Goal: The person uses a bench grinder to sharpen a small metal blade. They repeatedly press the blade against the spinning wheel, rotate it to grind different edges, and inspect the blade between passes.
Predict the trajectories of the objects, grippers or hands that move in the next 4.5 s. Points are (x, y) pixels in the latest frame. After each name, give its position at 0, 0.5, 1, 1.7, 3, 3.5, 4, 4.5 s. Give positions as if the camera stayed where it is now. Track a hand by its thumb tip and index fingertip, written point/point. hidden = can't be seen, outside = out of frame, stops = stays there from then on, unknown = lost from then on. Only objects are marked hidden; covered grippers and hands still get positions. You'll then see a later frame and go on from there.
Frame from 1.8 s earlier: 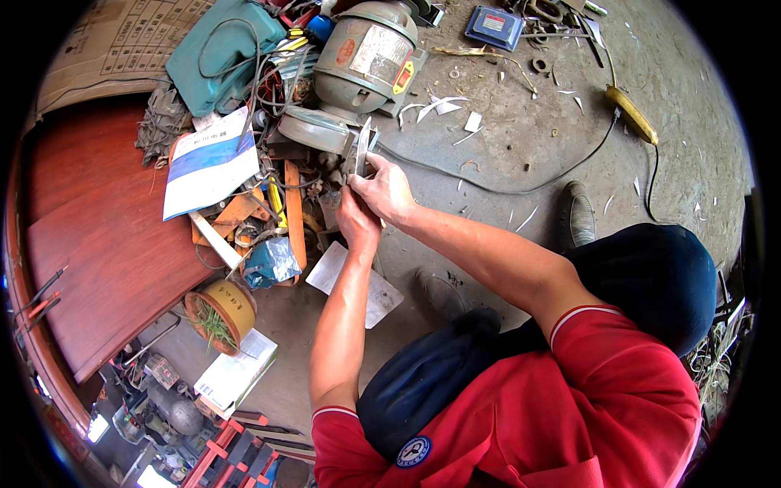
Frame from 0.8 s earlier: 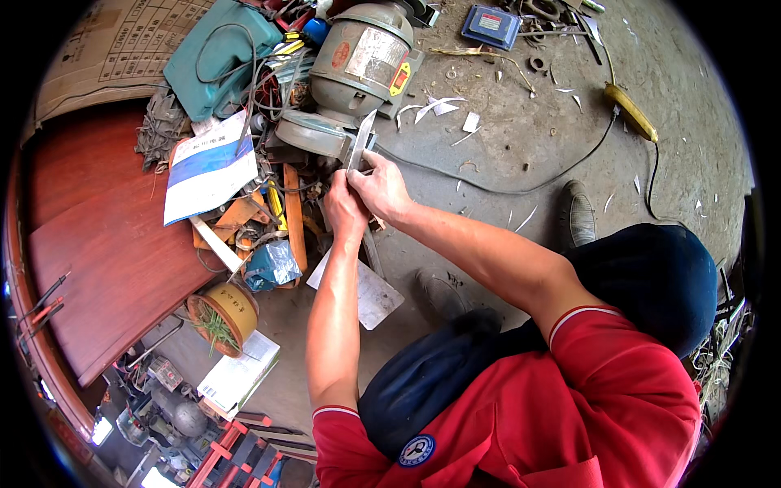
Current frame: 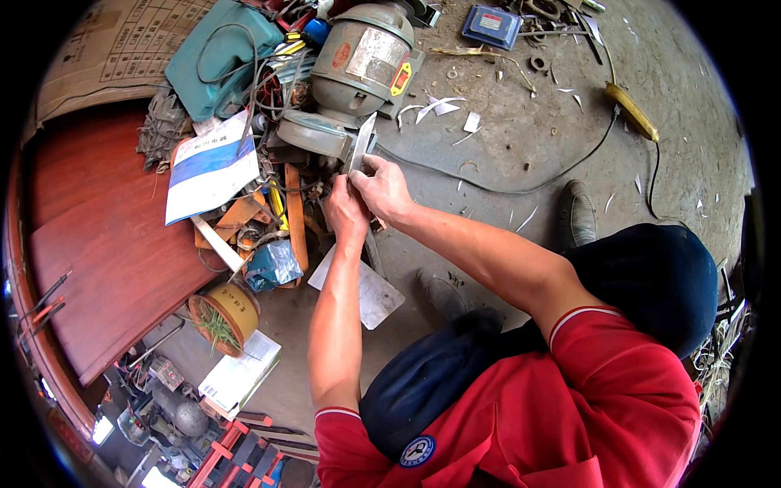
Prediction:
small pointed metal blade: (360, 148) (360, 153) (358, 156) (357, 162) (352, 176) (351, 170) (380, 164) (376, 170)
left hand: (359, 180)/(355, 182) (354, 182)/(356, 188) (357, 188)/(361, 195) (358, 195)/(360, 191) (359, 207)/(362, 210) (360, 204)/(361, 210) (382, 200)/(375, 189) (384, 207)/(367, 194)
right hand: (354, 175)/(354, 165) (358, 170)/(357, 159) (359, 172)/(359, 164) (357, 179)/(358, 171) (354, 193)/(357, 180) (353, 196)/(353, 182) (375, 183)/(378, 179) (373, 195)/(364, 184)

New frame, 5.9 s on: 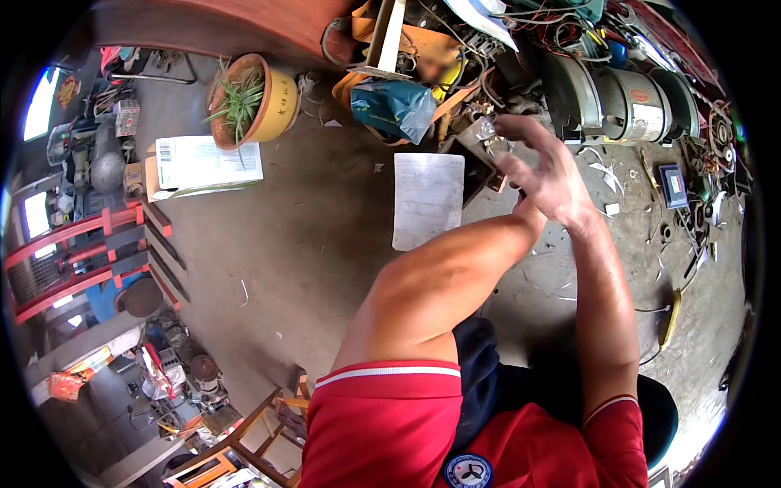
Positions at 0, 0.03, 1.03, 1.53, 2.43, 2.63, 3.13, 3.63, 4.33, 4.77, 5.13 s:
small pointed metal blade: hidden hidden (541, 175) (548, 149) (536, 137) (539, 138) (540, 132) (568, 154) (654, 138) (650, 131) (651, 129)
left hand: (522, 197)/(521, 188) (522, 198)/(521, 189) (519, 190)/(514, 188) (526, 175)/(515, 177) (518, 169)/(514, 163) (522, 166)/(518, 162) (523, 156)/(517, 154) (545, 170)/(534, 170) (643, 148)/(632, 145) (640, 138)/(624, 135) (641, 136)/(625, 135)
right hand: (507, 158)/(510, 125) (494, 160)/(496, 122) (487, 217)/(494, 198) (546, 157)/(549, 142) (530, 149)/(539, 137) (530, 148)/(540, 136) (529, 139)/(534, 133) (554, 161)/(553, 157) (649, 136)/(642, 136) stops

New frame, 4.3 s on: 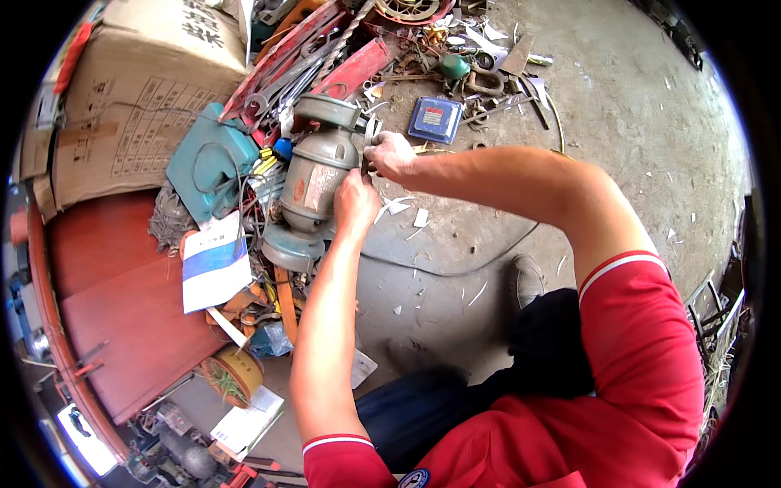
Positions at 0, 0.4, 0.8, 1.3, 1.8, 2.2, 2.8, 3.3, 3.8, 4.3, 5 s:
small pointed metal blade: (367, 144) (364, 139) (364, 135) (364, 131) (362, 132) (362, 136) (360, 143) (359, 147) (359, 152) (358, 156) (359, 160)
left hand: (365, 175)/(364, 179) (362, 164)/(359, 176) (361, 161)/(358, 177) (363, 153)/(359, 172) (361, 155)/(357, 173) (359, 161)/(358, 177) (359, 171)/(357, 189) (359, 178)/(361, 191) (361, 183)/(364, 196) (362, 186)/(365, 198) (366, 189)/(370, 201)
right hand: (364, 151)/(367, 151) (362, 157)/(365, 148) (360, 152)/(366, 142) (359, 148)/(364, 139) (356, 149)/(363, 142) (358, 155)/(366, 144) (356, 165)/(364, 146) (359, 169)/(366, 149) (360, 177)/(363, 156) (360, 179)/(363, 156) (363, 185)/(365, 161)

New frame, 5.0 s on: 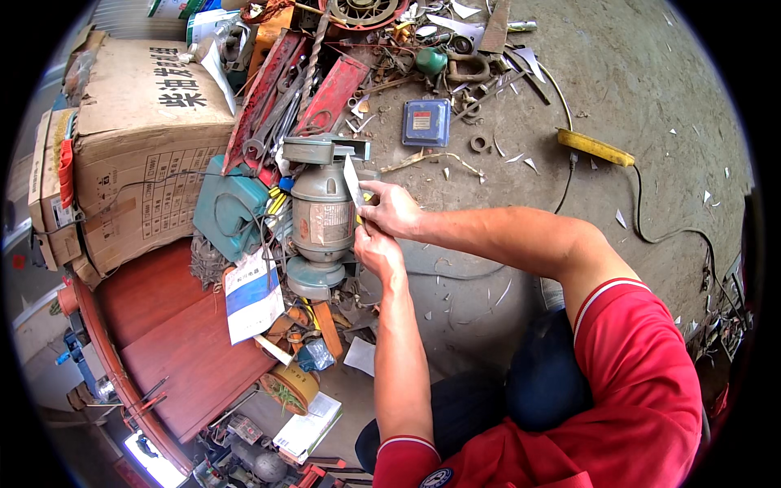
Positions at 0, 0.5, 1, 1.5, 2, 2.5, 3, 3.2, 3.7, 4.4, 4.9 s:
small pointed metal blade: (354, 187) (355, 186) (356, 181) (355, 171) (353, 164) (360, 153) (356, 150) (356, 151) (356, 155) (358, 159) (356, 162)
left hand: (366, 214)/(375, 222) (367, 214)/(374, 221) (367, 209)/(377, 216) (365, 200)/(372, 205) (361, 192)/(369, 201) (362, 179)/(368, 192) (354, 176)/(360, 187) (354, 178)/(360, 189) (357, 180)/(361, 194) (358, 186)/(365, 195) (359, 189)/(367, 197)
right hand: (361, 212)/(361, 186) (362, 212)/(363, 183) (362, 206)/(363, 180) (360, 197)/(359, 173) (358, 185)/(362, 162) (358, 174)/(366, 156) (356, 167)/(364, 150) (355, 171)/(363, 152) (355, 176)/(363, 156) (357, 180)/(364, 159) (359, 183)/(367, 159)

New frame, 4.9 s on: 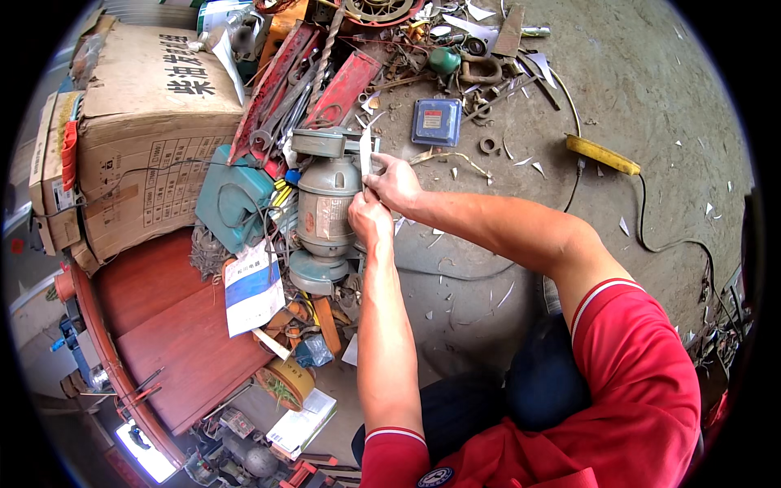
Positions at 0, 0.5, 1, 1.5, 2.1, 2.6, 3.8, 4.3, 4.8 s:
small pointed metal blade: (365, 157) (367, 161) (366, 163) (366, 170) (364, 173) (371, 185) (393, 241) stops
left hand: (366, 184)/(374, 193) (368, 188)/(376, 197) (369, 191)/(376, 201) (371, 199)/(379, 205) (371, 203)/(376, 206) (383, 214)/(386, 219) (366, 236)/(387, 231) (365, 240)/(385, 216) (373, 241)/(386, 221)
right hand: (367, 179)/(376, 155) (367, 183)/(374, 161) (368, 186)/(373, 164) (371, 195)/(375, 172) (368, 198)/(371, 172) (376, 209)/(379, 185) (403, 243)/(416, 267) (399, 248)/(411, 257) (406, 243)/(418, 259)

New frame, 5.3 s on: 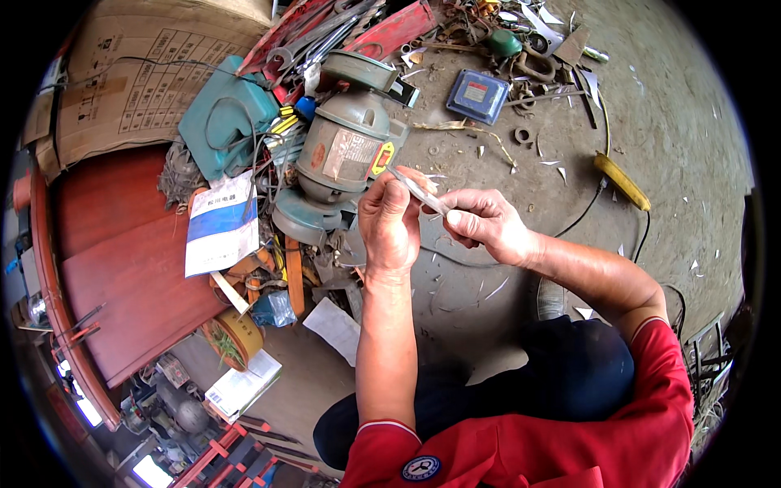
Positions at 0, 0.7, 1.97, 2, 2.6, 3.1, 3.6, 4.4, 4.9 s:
small pointed metal blade: (425, 198) (427, 199) (394, 329) (393, 334) (394, 348) (393, 359) (389, 340) (401, 262) (395, 267)
left hand: (395, 188)/(416, 185) (373, 176)/(408, 177) (482, 268)/(479, 266) (482, 269)/(478, 266) (478, 273)/(475, 270) (456, 300)/(458, 299) (459, 285)/(469, 286) (397, 273)/(394, 256) (359, 275)/(361, 257)
right hand: (448, 214)/(429, 217) (442, 219)/(432, 210) (426, 328)/(418, 318) (426, 332)/(417, 322) (429, 351)/(412, 339) (427, 364)/(412, 353) (419, 342)/(409, 338) (442, 261)/(423, 284) (443, 278)/(416, 267)

